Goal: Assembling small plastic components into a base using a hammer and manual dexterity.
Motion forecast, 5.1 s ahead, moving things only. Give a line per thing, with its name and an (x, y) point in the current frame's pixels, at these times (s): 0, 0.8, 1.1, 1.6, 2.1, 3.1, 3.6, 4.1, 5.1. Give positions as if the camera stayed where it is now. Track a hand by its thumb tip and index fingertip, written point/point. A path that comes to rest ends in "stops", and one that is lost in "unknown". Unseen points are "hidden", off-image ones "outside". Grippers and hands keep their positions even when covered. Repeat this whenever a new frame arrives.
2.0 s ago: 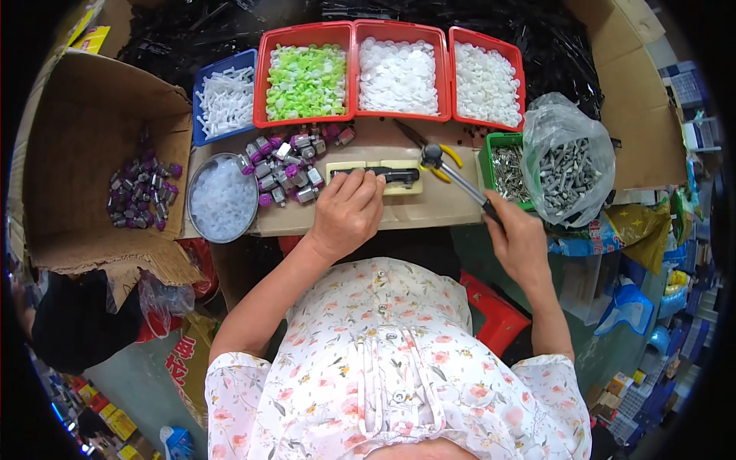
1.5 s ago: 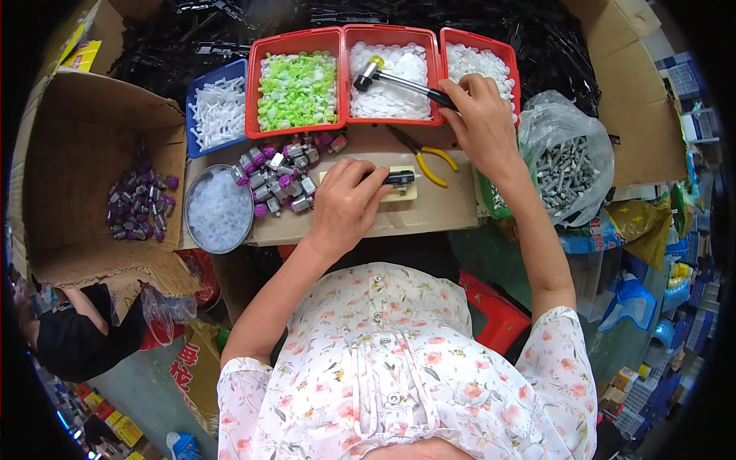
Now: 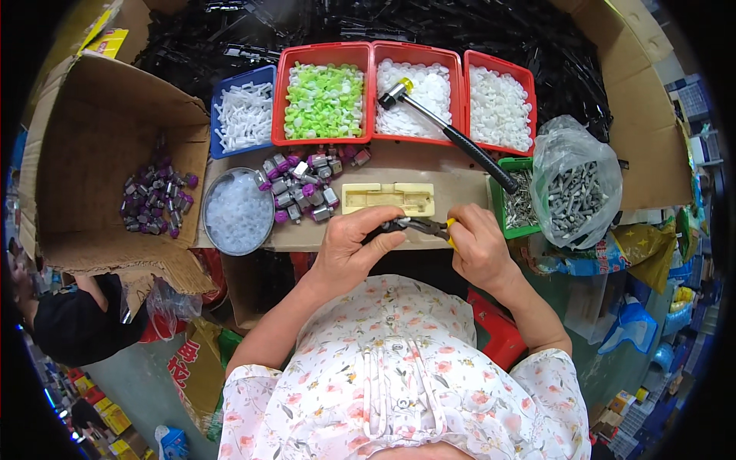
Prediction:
yellow-handled pliers: (439, 229) (416, 215) (446, 175) (442, 169) stops
black plastic assembly: (386, 228) (288, 294) hidden hidden hidden hidden hidden hidden hidden
long black plastic base: hidden hidden hidden hidden (310, 32) (372, 194) (387, 199) (384, 199) (389, 203)
left hand: (400, 237)/(400, 214) (304, 300)/(308, 291) (283, 204)/(287, 186) (228, 69)/(226, 45) (295, 29)/(304, 21) (338, 204)/(342, 183) (373, 223)/(368, 204) (352, 223)/(347, 202) (379, 213)/(364, 186)
right hand: (458, 236)/(456, 233) (436, 227)/(433, 221) (464, 188)/(459, 177) (462, 192)/(458, 175) (458, 194)/(454, 173) (424, 210)/(414, 196) (425, 220)/(413, 197) (414, 210)/(407, 194) (388, 213)/(371, 196)

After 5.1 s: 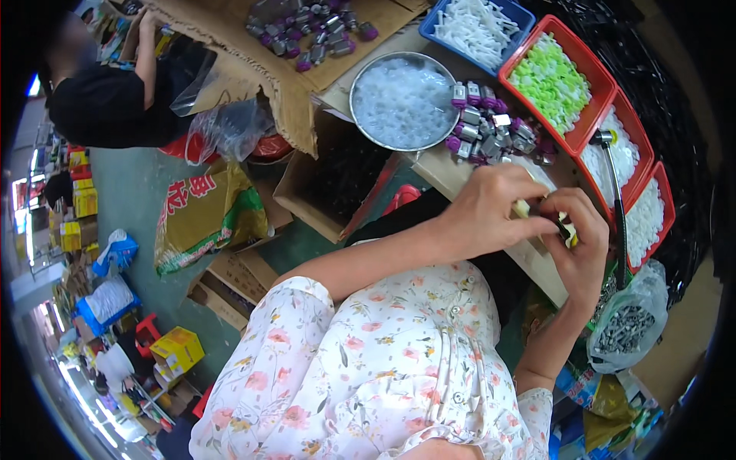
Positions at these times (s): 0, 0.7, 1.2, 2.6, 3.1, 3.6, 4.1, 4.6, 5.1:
long black plastic base: (550, 219) (534, 209) (523, 205) (507, 197) (522, 206) stops
cream rectangular jig: (545, 220) (536, 206) (532, 203) (521, 200) (535, 210) stops
small whitish plastic gear: hidden hidden hidden hidden hidden hidden (579, 133) (571, 232) (564, 234)
left hand: (540, 221)/(547, 188) (517, 174)/(518, 155) (510, 191)/(518, 173) (491, 204)/(514, 185) (552, 115)/(560, 106) (553, 120)/(560, 112) (571, 132)/(572, 123) (561, 231)/(569, 223) (554, 234)/(560, 224)
right hand: (541, 225)/(548, 202) (537, 209)/(550, 196) (524, 203)/(533, 188) (526, 213)/(539, 199) (592, 299)/(594, 297) (594, 295)/(596, 294) (615, 310)/(622, 308) (577, 246)/(587, 241) (571, 249)/(581, 243)

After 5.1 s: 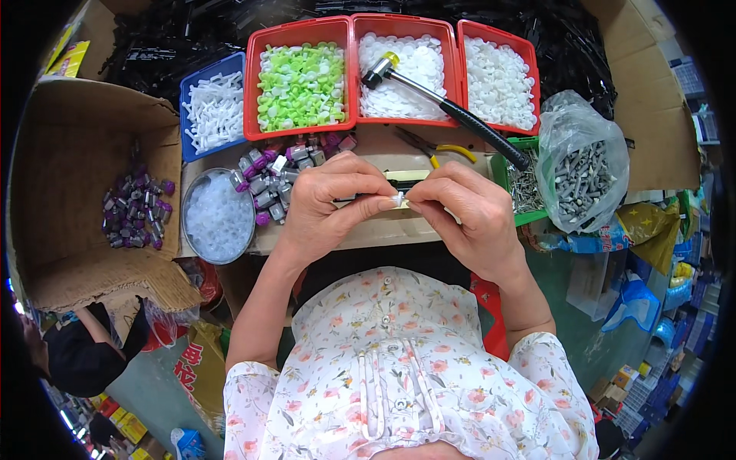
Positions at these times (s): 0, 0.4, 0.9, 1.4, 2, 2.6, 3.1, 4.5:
small whitish plastic gear: (398, 199) (394, 199) (398, 213) (385, 201) (378, 210) (362, 193) (362, 191) hidden
left hand: (391, 206)/(389, 193) (384, 207)/(387, 195) (387, 217)/(387, 209) (377, 207)/(384, 207) (380, 224)/(371, 191) (358, 218)/(355, 195) (367, 217)/(367, 197) (375, 179)/(373, 165)
right hand: (417, 203)/(417, 192) (413, 206)/(414, 196) (411, 217)/(413, 208) (397, 209)/(401, 196) (391, 208)/(388, 198) (378, 190)/(374, 181) (380, 192)/(379, 184) (530, 190)/(531, 181)

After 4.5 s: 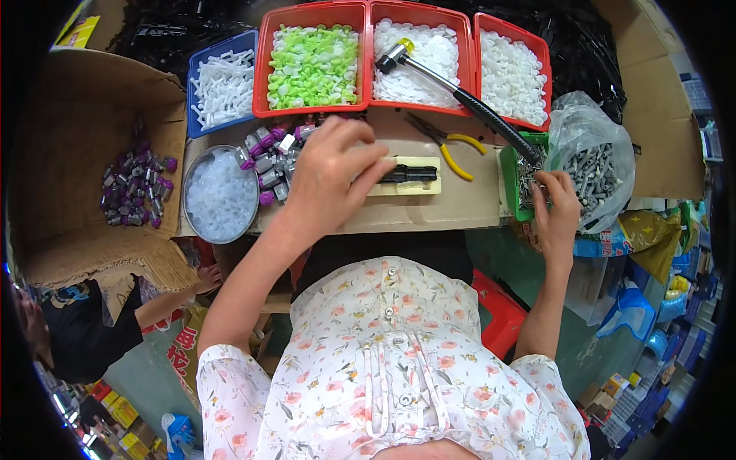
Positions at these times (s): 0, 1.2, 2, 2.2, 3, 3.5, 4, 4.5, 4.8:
small white plastic gear: hidden hidden (431, 160) (427, 163) (411, 165) (400, 177) (394, 188) (378, 175) (375, 175)
left hand: (384, 163)/(383, 149) (406, 93)/(407, 88) (422, 167)/(427, 155) (417, 171)/(422, 157) (404, 172)/(407, 167) (395, 189)/(393, 173) (396, 201)/(397, 172) (370, 200)/(367, 174) (378, 207)/(378, 185)
right hand: (537, 186)/(538, 177) (542, 173)/(545, 172) (445, 181)/(453, 179) (441, 183)/(449, 179) (424, 173)/(429, 161) (415, 181)/(415, 172) (408, 194)/(408, 185) (394, 180)/(394, 174) (394, 181)/(393, 175)

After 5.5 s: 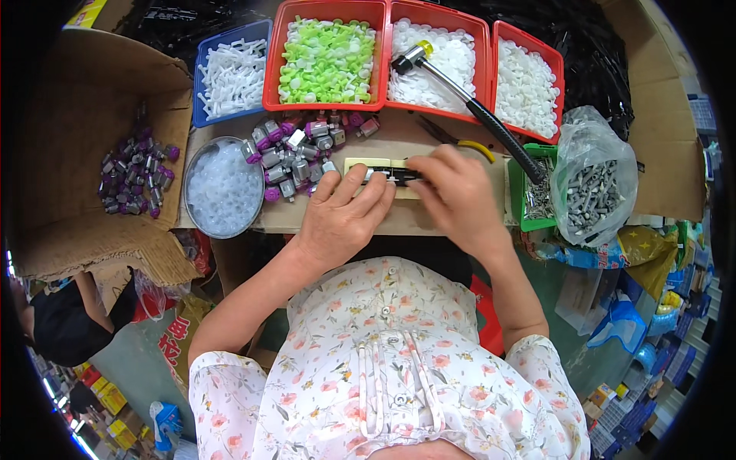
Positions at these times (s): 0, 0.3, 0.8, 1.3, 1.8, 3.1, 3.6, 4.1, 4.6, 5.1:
round white plastic gear: hidden hidden hidden (535, 107) (484, 159) (440, 179) (428, 180) (407, 179) (404, 187) (401, 179)
left hand: (377, 208)/(385, 187) (396, 196)/(401, 174) (512, 112)/(516, 108) (529, 108)/(531, 102) (474, 148)/(479, 149) (438, 200)/(441, 167) (431, 201)/(435, 166) (389, 204)/(388, 175) (399, 201)/(401, 172) (389, 205)/(391, 180)
right hand: (423, 182)/(421, 170) (551, 182)/(552, 174) (543, 189)/(546, 187) (556, 187)/(560, 184) (496, 166)/(506, 160) (453, 187)/(460, 176) (437, 190)/(442, 179) (420, 183)/(421, 177) (414, 193)/(414, 184) (413, 183)/(413, 175)

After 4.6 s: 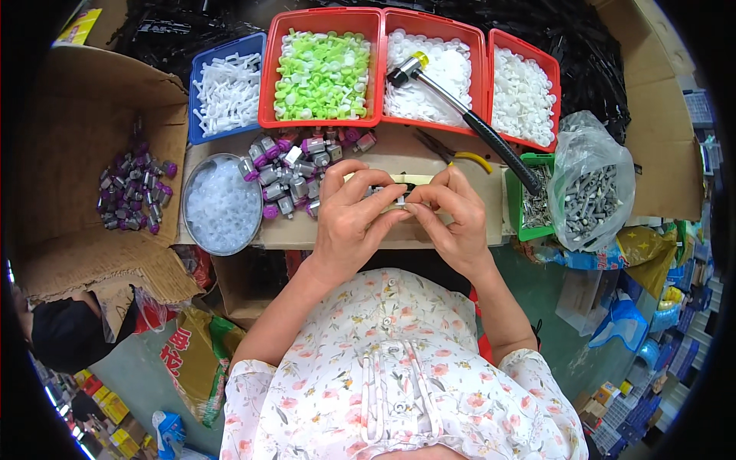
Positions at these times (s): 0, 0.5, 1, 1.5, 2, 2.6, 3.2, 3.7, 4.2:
left hand: (397, 215)/(399, 186) (387, 219)/(388, 195) (395, 222)/(395, 200) (395, 221)/(395, 202) (388, 217)/(393, 203) (379, 220)/(384, 206) (388, 217)/(396, 202) (347, 169)/(352, 156) (267, 87)/(269, 78)
right hand: (411, 206)/(411, 198) (410, 196)/(411, 188) (410, 195)/(411, 190) (414, 192)/(409, 180) (415, 206)/(403, 187) (405, 198)/(397, 186) (573, 187)/(575, 178) (568, 202)/(570, 191) (588, 195)/(592, 187)

